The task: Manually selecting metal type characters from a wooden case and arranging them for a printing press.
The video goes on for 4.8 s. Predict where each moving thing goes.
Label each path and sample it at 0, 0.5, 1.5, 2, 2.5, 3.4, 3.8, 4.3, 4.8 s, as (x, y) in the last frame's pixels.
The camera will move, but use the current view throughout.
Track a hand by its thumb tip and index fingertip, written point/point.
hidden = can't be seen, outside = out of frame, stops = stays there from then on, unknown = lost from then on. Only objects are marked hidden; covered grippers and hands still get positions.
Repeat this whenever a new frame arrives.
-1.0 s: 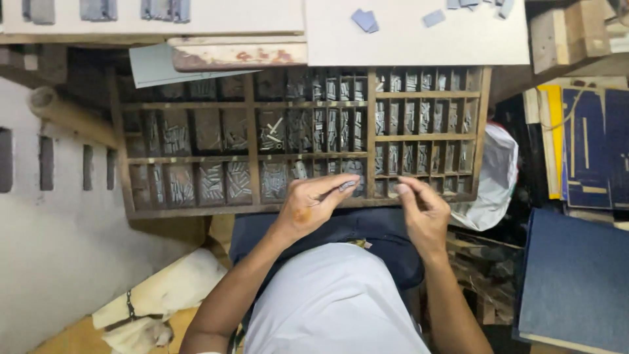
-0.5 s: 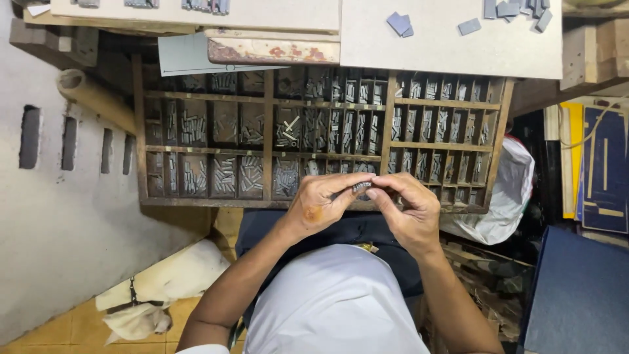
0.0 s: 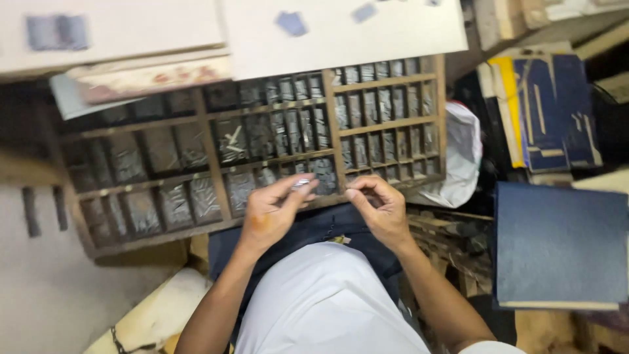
small row of metal type: (303, 183) (317, 191) (299, 195) (321, 187) (322, 189) (286, 189) (281, 195) (304, 192) (311, 191)
left hand: (308, 190)/(313, 177) (318, 193)/(325, 181) (305, 199)/(310, 189) (321, 193)/(327, 180) (315, 190)/(329, 175) (295, 193)/(299, 180) (291, 196)/(295, 184) (302, 195)/(313, 180) (305, 198)/(313, 181)
right hand: (351, 188)/(353, 185) (383, 173)/(382, 166) (409, 163)/(409, 157) (399, 150)/(400, 140) (327, 192)/(327, 179) (386, 165)/(387, 160) (400, 151)/(403, 145) (326, 183)/(324, 174) (325, 188)/(325, 184)

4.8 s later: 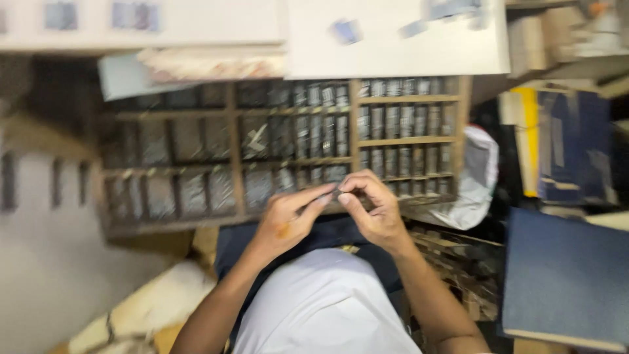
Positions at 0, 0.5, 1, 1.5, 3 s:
small row of metal type: (330, 194) (283, 206) (285, 204) (286, 205) (307, 202)
single metal type piece: hidden (440, 132) (428, 147) (413, 165) hidden
left hand: (324, 199)/(334, 184) (289, 209)/(297, 201) (292, 208)/(300, 199) (293, 208)/(300, 197) (304, 203)/(315, 184)
right hand: (344, 192)/(344, 189) (436, 136)/(434, 132) (427, 154)/(444, 137) (411, 166)/(417, 157) (313, 206)/(310, 196)

